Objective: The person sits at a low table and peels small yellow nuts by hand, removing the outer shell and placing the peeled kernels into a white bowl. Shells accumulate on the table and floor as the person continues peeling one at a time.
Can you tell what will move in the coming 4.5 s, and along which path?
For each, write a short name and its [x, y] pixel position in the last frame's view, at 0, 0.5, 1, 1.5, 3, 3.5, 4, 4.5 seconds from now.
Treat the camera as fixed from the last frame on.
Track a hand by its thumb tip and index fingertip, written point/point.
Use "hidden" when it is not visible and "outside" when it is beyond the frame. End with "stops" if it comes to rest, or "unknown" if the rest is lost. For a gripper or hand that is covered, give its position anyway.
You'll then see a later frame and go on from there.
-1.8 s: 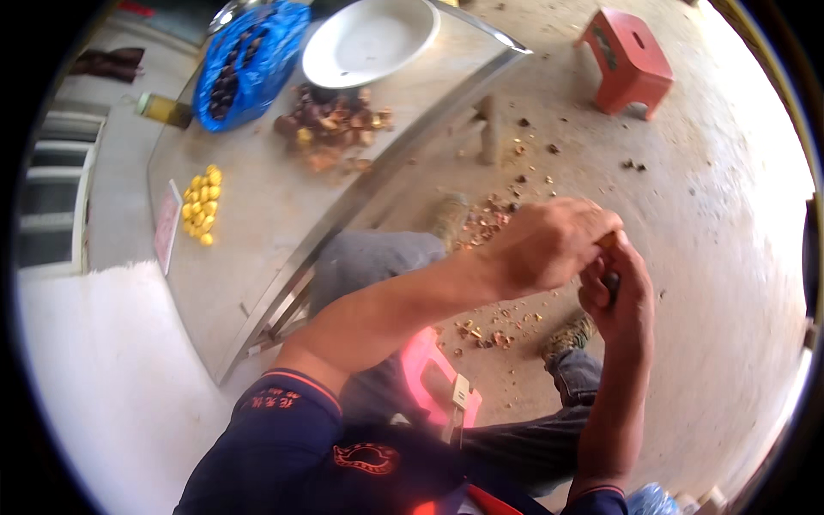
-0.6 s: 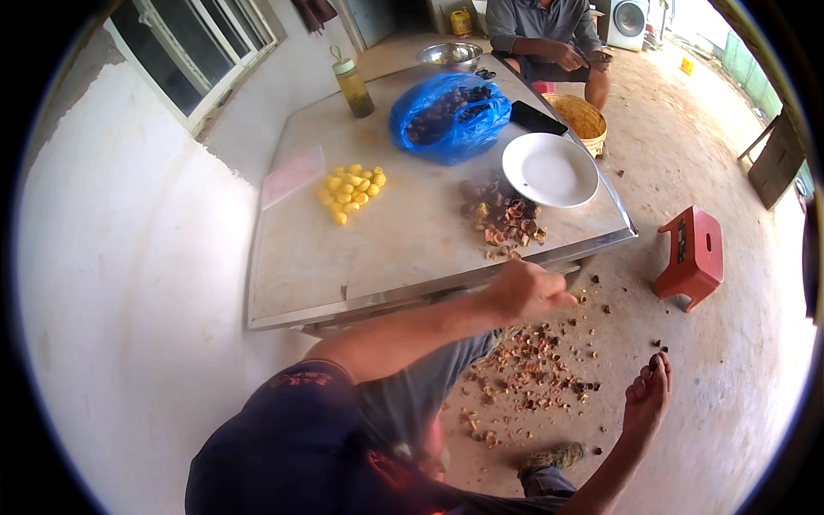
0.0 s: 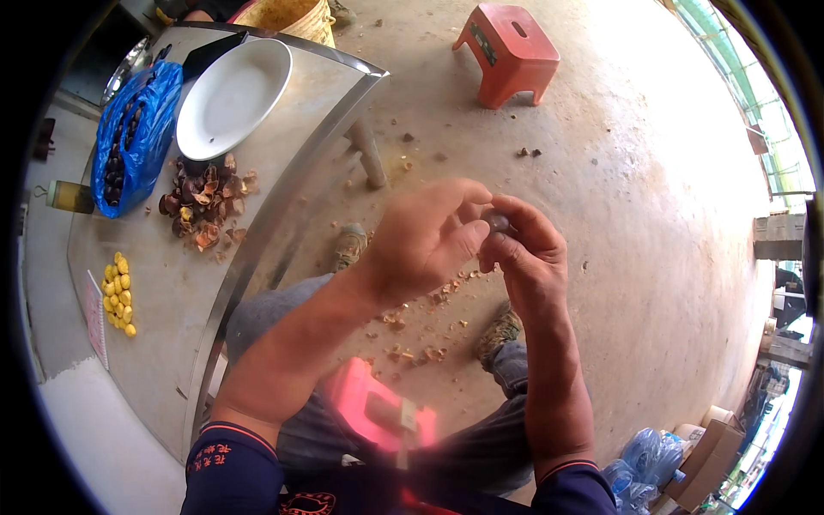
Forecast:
chestnut with brown shell and yellow kernel: [497, 223] [485, 227] hidden hidden [607, 229] [505, 244] [486, 258] [495, 249]
left hand: [477, 228]/[484, 200] [484, 250]/[494, 204] [461, 219]/[462, 192] [458, 218]/[464, 207] [466, 225]/[472, 195] [490, 250]/[494, 230] [475, 220]/[474, 227] [451, 210]/[455, 209]
right hand: [496, 236]/[494, 199] [511, 227]/[480, 217] outside unknown

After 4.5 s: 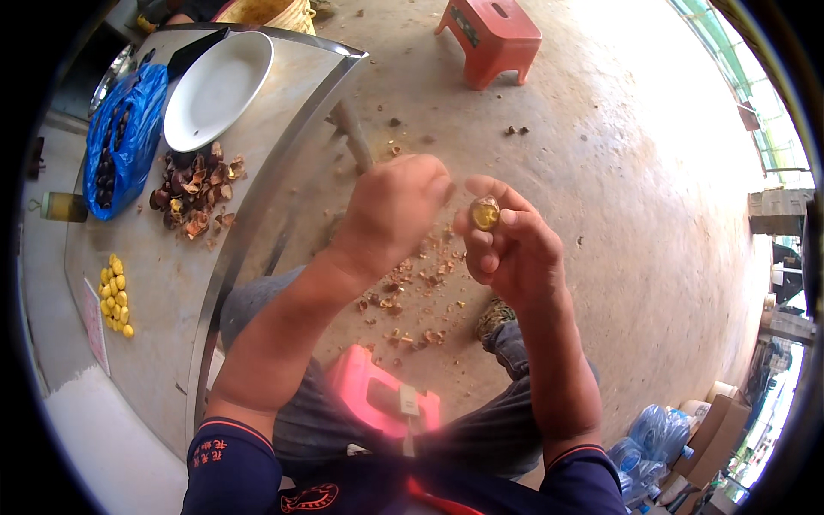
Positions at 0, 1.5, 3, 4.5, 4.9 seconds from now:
chestnut with brown shell and yellow kernel: [484, 214] [478, 239] [477, 225] [488, 253] [480, 217]
left hand: [438, 179]/[442, 178] [484, 259]/[488, 216] [497, 253]/[490, 199] [497, 287]/[488, 240] [477, 235]/[490, 199]
right hand: [501, 209]/[471, 187] [494, 249]/[472, 248] [494, 237]/[462, 228] [482, 256]/[465, 260] [490, 252]/[484, 251]

